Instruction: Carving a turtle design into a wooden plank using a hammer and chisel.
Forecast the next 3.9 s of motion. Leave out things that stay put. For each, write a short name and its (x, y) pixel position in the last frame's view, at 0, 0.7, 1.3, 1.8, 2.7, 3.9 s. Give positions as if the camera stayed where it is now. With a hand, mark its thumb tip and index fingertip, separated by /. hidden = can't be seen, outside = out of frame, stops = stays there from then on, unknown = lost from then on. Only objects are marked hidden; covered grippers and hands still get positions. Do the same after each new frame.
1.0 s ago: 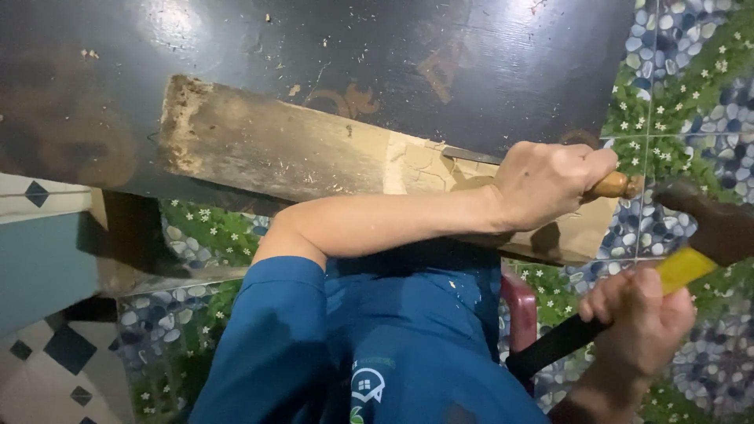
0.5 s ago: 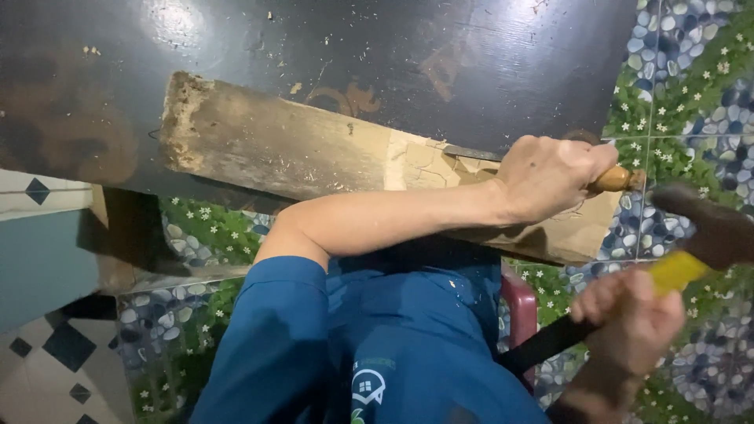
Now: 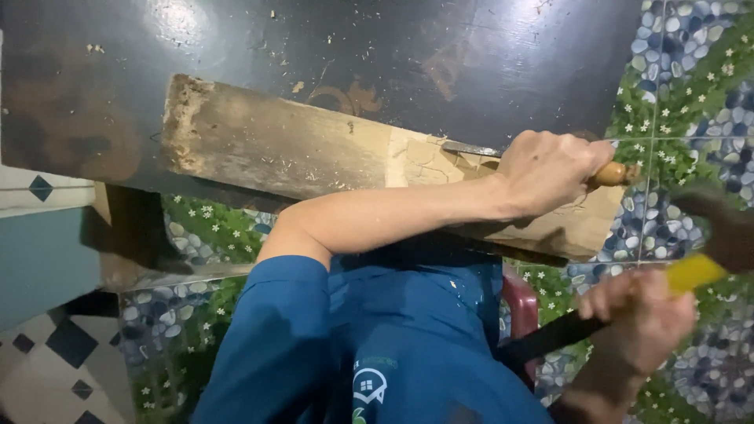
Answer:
claw hammer with yellow and black handle: (683, 277) (663, 273) (655, 272) (665, 277) (679, 281) (724, 292)
left hand: (569, 159)/(582, 172) (590, 159)/(588, 169) (585, 158)/(585, 165) (599, 168)/(586, 175) (579, 157)/(583, 174) (588, 139)/(594, 155)
right hand: (643, 286)/(634, 313) (629, 271)/(616, 299) (623, 274)/(611, 293) (630, 275)/(615, 303) (645, 276)/(624, 319) (697, 285)/(677, 321)

